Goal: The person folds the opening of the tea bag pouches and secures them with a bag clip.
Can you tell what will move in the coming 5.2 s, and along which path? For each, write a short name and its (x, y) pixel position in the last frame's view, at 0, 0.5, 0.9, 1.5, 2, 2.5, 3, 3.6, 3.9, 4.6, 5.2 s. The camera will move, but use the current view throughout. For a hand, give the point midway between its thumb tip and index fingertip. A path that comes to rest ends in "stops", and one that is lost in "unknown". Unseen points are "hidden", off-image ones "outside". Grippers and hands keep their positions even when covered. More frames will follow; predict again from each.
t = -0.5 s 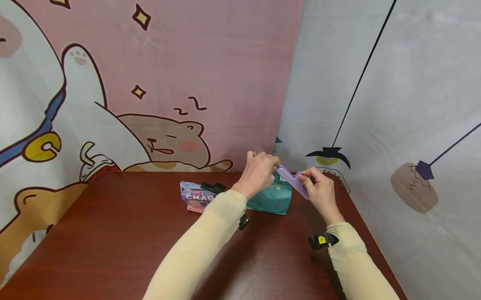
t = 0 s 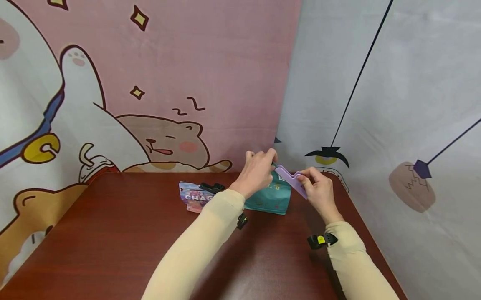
purple bag clip: (292, 182) (291, 181) (291, 181) (289, 178) (288, 177) (286, 176) (286, 176) (285, 175) (283, 173) stops
left hand: (280, 165) (277, 165) (277, 165) (276, 163) (275, 162) (275, 163) (271, 160) stops
right hand: (304, 176) (304, 177) (304, 176) (302, 174) (301, 173) (299, 171) (299, 171) (297, 169) (296, 168) stops

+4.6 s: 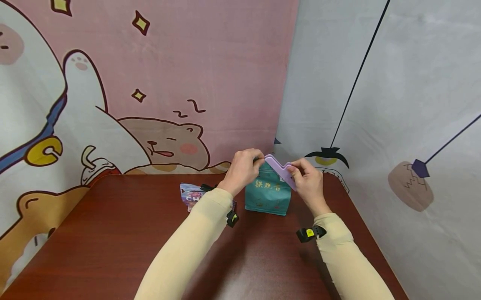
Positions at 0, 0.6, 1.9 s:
left hand: (271, 162) (271, 161) (258, 162)

